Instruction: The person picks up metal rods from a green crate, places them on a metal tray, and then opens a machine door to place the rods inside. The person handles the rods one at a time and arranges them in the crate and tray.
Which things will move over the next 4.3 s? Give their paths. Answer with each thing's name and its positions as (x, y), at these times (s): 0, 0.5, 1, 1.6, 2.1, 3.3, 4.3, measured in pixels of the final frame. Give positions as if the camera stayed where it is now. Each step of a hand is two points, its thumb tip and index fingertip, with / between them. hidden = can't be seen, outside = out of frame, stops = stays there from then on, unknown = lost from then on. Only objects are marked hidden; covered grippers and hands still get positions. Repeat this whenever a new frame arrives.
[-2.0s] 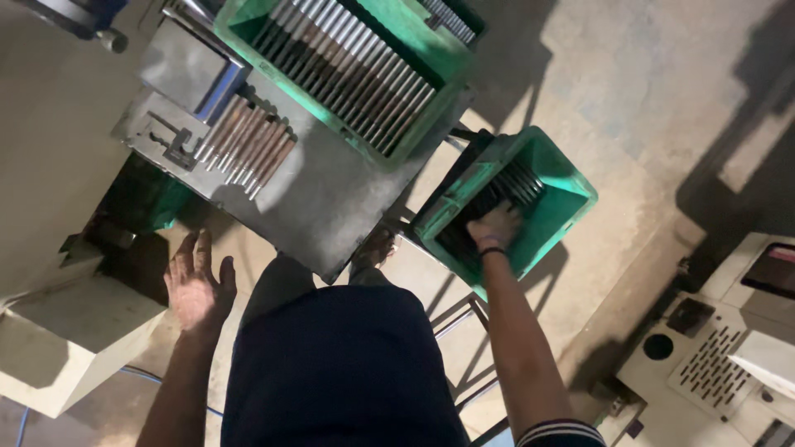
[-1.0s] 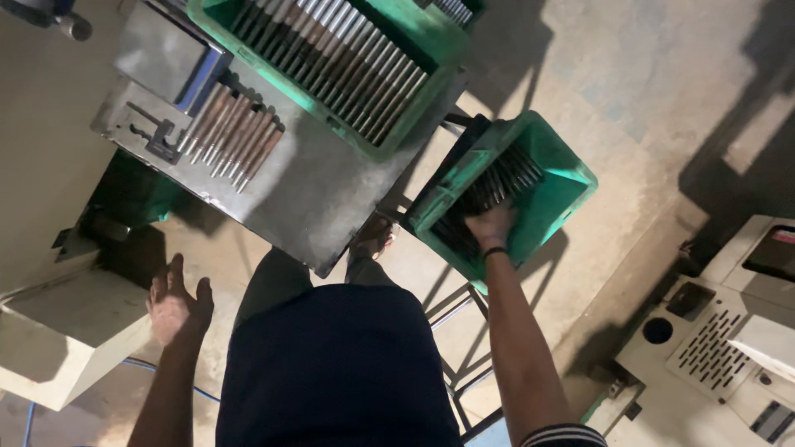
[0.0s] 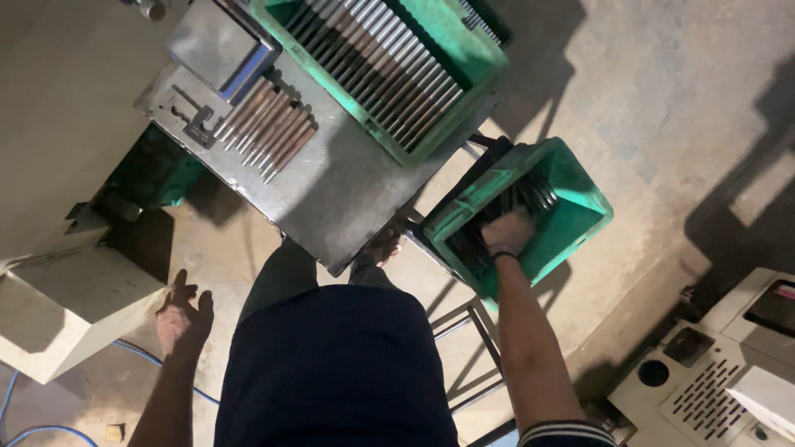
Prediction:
bunch of metal rods: (507, 211) (504, 217) (498, 240) (463, 315) (385, 267) (371, 204) (371, 204)
left hand: (206, 294)/(182, 271) (206, 306)/(182, 284) (252, 267)/(235, 243) (407, 266)/(438, 278) (319, 259)/(336, 276) (112, 288)/(108, 274) unknown
right hand: (489, 223)/(515, 212) (499, 223)/(518, 214) (495, 221)/(496, 220) (391, 309)/(441, 293) (350, 265)/(369, 250) (389, 207)/(397, 208) (334, 244)/(346, 248)

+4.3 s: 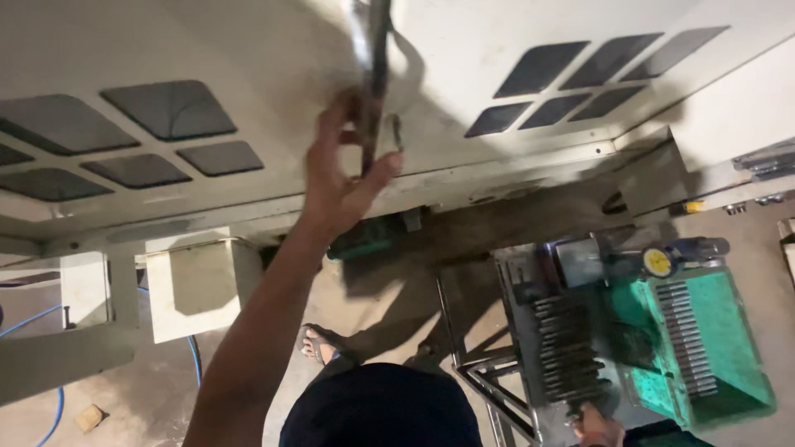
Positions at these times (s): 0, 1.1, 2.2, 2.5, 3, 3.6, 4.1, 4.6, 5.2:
single metal rod: (579, 416) (413, 143) (419, 160) stops
left hand: (391, 156)/(352, 91) (393, 138)/(358, 95) (398, 136)/(375, 123) (397, 139)/(375, 118) (396, 136)/(374, 112) (391, 137)/(368, 116) stops
right hand: (583, 389)/(585, 396) (401, 148)/(387, 140) (416, 149)/(411, 161) (415, 152)/(412, 163) stops

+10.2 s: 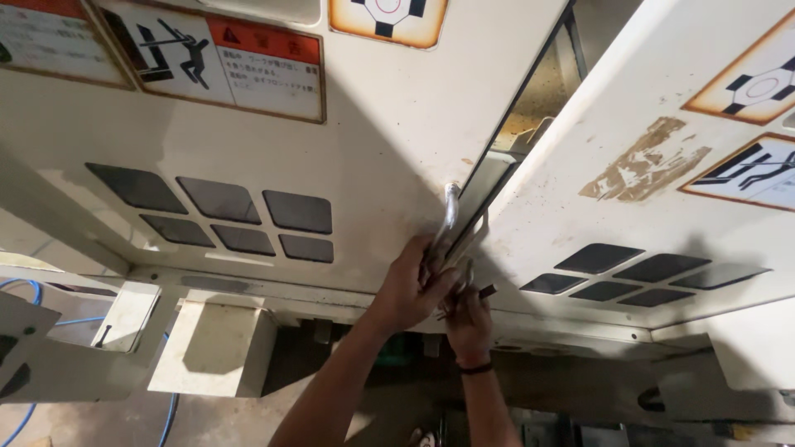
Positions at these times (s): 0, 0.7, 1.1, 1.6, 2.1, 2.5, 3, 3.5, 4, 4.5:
right hand: (476, 291)/(463, 284) (477, 300)/(466, 312) (472, 296)/(461, 305) (470, 297)/(461, 300) (471, 295)/(458, 299) (470, 294)/(460, 307) (470, 295)/(455, 301) (470, 294)/(459, 302) stops

